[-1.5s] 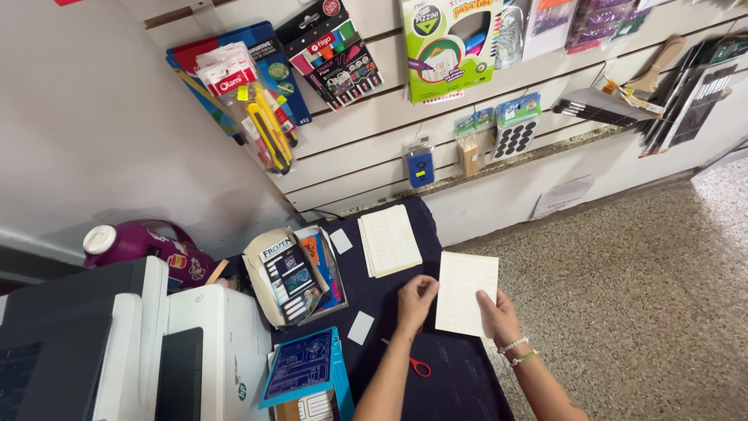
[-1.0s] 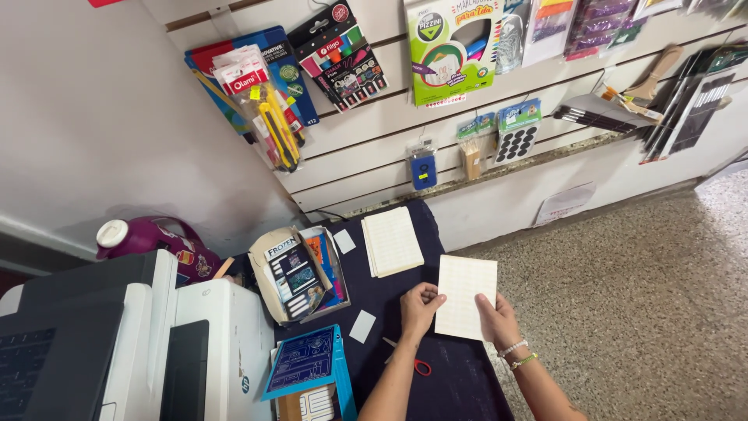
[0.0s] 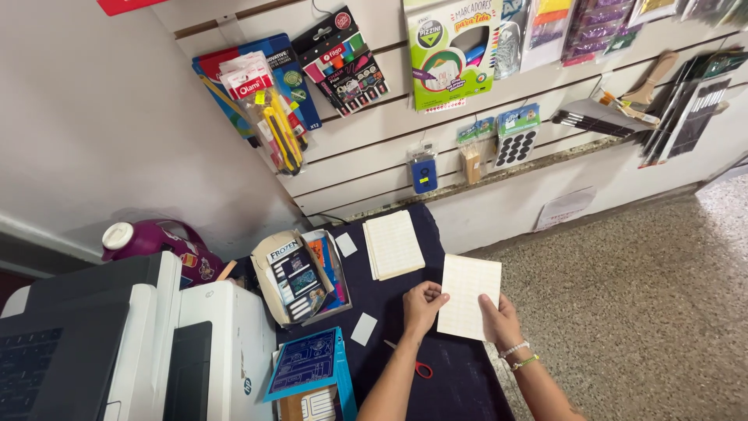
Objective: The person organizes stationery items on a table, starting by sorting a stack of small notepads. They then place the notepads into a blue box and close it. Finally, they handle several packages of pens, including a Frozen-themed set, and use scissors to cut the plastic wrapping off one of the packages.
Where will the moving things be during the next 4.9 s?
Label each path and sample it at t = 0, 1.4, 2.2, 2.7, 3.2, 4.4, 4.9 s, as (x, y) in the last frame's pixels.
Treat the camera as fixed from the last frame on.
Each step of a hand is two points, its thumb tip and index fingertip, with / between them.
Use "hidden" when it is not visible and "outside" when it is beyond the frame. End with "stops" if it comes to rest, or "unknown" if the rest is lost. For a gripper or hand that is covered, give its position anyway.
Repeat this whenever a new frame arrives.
thin stack of label sheets: (470, 297) (479, 307) (484, 305) (480, 303) (466, 301) (477, 305) (484, 305)
white label sheet: hidden (447, 276) (398, 246) (399, 243) hidden hidden hidden
white label sheet: hidden hidden hidden hidden hidden (423, 259) (398, 244)
left hand: (449, 295)/(444, 293) (426, 275)/(424, 272) (382, 251)/(378, 259) (392, 245)/(388, 253) (440, 290)/(438, 287) (402, 260)/(400, 260) (375, 246)/(371, 247)
right hand: (482, 296)/(479, 289) (491, 299)/(485, 292) (501, 302)/(496, 296) (498, 300)/(493, 295) (482, 297)/(475, 290) (493, 301)/(488, 293) (501, 302)/(496, 293)

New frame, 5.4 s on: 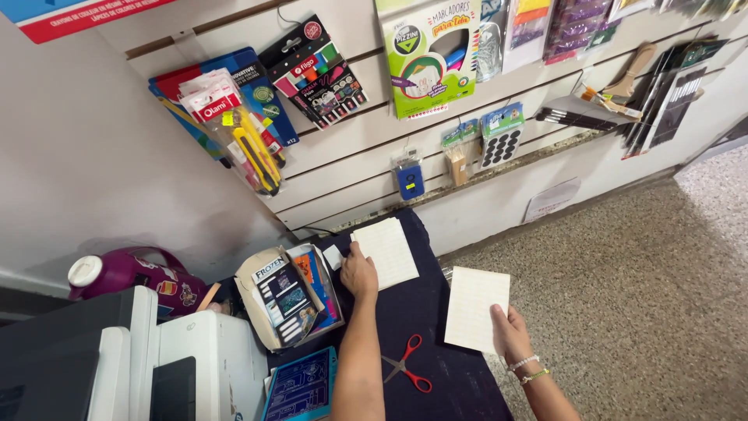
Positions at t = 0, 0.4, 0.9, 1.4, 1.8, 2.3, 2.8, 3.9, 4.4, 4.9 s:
thin stack of label sheets: (477, 310) (469, 307) (462, 308) (462, 310) (468, 311) (477, 314) (475, 308) (470, 304) (466, 310) (464, 311)
white label sheet: hidden hidden hidden hidden (461, 308) (435, 280) (393, 251) hidden hidden hidden
left hand: (367, 257)/(356, 246) (404, 258)/(401, 255) (440, 300)/(439, 297) (441, 304)/(437, 299) (440, 301)/(436, 302) (416, 276)/(414, 274) (375, 248)/(371, 248) (434, 281)/(433, 277) (443, 303)/(438, 297) (440, 304)/(437, 300)
right hand: (494, 306)/(489, 303) (484, 303)/(479, 300) (477, 302)/(471, 298) (477, 305)/(473, 299) (484, 305)/(478, 299) (492, 306)/(486, 302) (494, 303)/(488, 301) (488, 299)/(481, 295) (483, 304)/(478, 303) (481, 308)/(475, 303)

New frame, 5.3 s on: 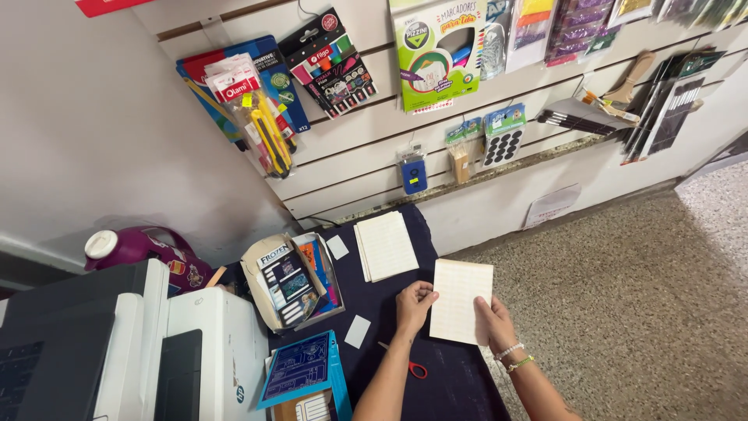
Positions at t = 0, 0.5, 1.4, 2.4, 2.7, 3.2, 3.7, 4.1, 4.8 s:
thin stack of label sheets: (462, 302) (464, 301) (478, 299) (466, 299) stops
white label sheet: hidden (456, 298) (389, 243) hidden hidden hidden hidden hidden hidden
white label sheet: hidden hidden hidden hidden hidden hidden hidden (455, 301) (390, 241)
left hand: (438, 293)/(436, 289) (434, 290)/(435, 290) (368, 242)/(362, 242) (411, 259)/(408, 258) (432, 278)/(432, 278) (445, 295)/(436, 294) (440, 292)/(434, 293) (435, 288)/(433, 291) (372, 236)/(369, 241)
right hand: (478, 297)/(474, 296) (480, 297)/(475, 291) (494, 297)/(490, 290) (481, 295)/(476, 289) (476, 295)/(470, 288) (475, 298)/(469, 293) (476, 297)/(471, 293) stops

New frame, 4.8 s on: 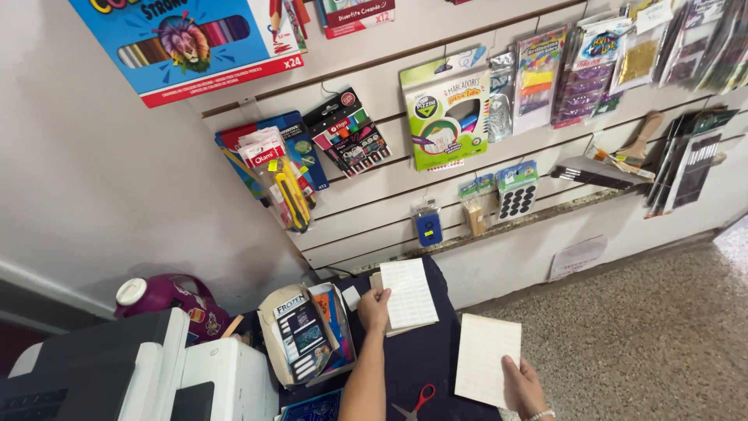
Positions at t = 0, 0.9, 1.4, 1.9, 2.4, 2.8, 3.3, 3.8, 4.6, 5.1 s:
thin stack of label sheets: (487, 360) (488, 357) (487, 353) (484, 361) (481, 360) (486, 360) (484, 360) (482, 357) (469, 353) (470, 352)
white label sheet: hidden hidden hidden hidden (466, 352) (419, 313) (402, 299) (403, 299) hidden hidden
left hand: (390, 286)/(387, 291) (425, 301)/(425, 301) (465, 335)/(458, 329) (466, 347)/(458, 339) (450, 337)/(448, 334) (397, 305)/(393, 308) (379, 292)/(376, 303) (382, 297)/(375, 303) (438, 325)/(437, 325) (450, 342)/(443, 332)
right hand: (506, 356)/(498, 347) (504, 354)/(498, 347) (503, 348)/(497, 341) (502, 359)/(496, 357) (499, 356)/(494, 352) (502, 356)/(496, 350) (501, 355)/(497, 353) (498, 353)/(494, 349) (485, 348)/(479, 343) (487, 348)/(482, 344)

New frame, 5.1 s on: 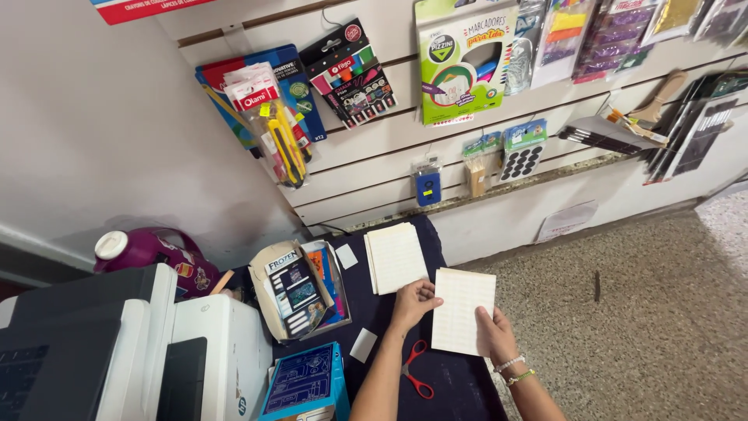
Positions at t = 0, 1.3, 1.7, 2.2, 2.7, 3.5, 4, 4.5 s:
thin stack of label sheets: (463, 311) (479, 317) stops
white label sheet: hidden hidden hidden hidden (468, 318) (402, 252) (399, 255) hidden
left hand: (444, 301)/(437, 292) (379, 251)/(369, 246) (378, 254)/(366, 242) (438, 290)/(437, 289) (450, 319)/(442, 314) (384, 257)/(380, 258) (381, 260)/(373, 267) (436, 289)/(435, 291)
right hand: (479, 308)/(474, 304) (494, 314)/(490, 307) (495, 313)/(491, 306) (490, 315)/(486, 309) (484, 314)/(484, 311) (495, 315)/(492, 310) (494, 312)/(492, 309) (490, 310)/(489, 308)

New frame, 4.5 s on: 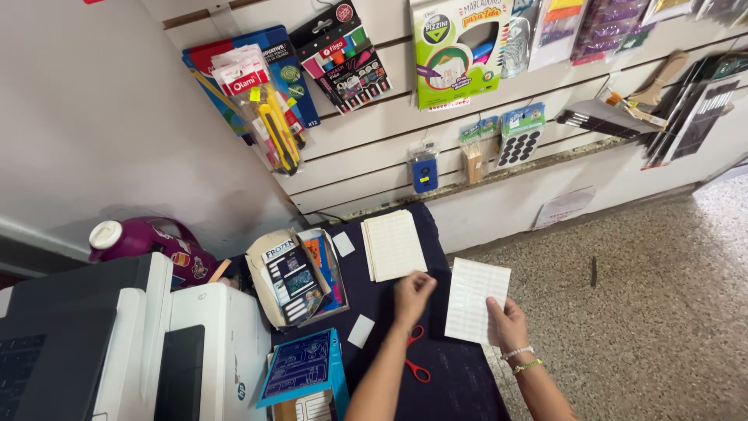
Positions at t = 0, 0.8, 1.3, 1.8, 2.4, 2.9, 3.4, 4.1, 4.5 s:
thin stack of label sheets: (477, 302) (471, 306) (401, 250) hidden hidden hidden hidden hidden hidden
thick pile of label sheets: (393, 246) (393, 246) (393, 246) (393, 246) (441, 246) (400, 223) (387, 222) (399, 236) (399, 241)
left hand: (435, 279)/(433, 281) (453, 312)/(449, 312) (389, 260)/(382, 261) (382, 255)/(362, 239) (426, 253)/(418, 235) (388, 226)/(384, 216) (377, 227)/(366, 216) (378, 235)/(364, 222) (376, 242)/(367, 225)
right hand: (489, 299)/(488, 297) (485, 304)/(488, 308) (480, 297)/(480, 297) (449, 255)/(451, 248) (456, 241)/(460, 230) (421, 224)/(419, 211) (415, 231)/(433, 207) (411, 243)/(414, 233) (409, 253)/(422, 213)

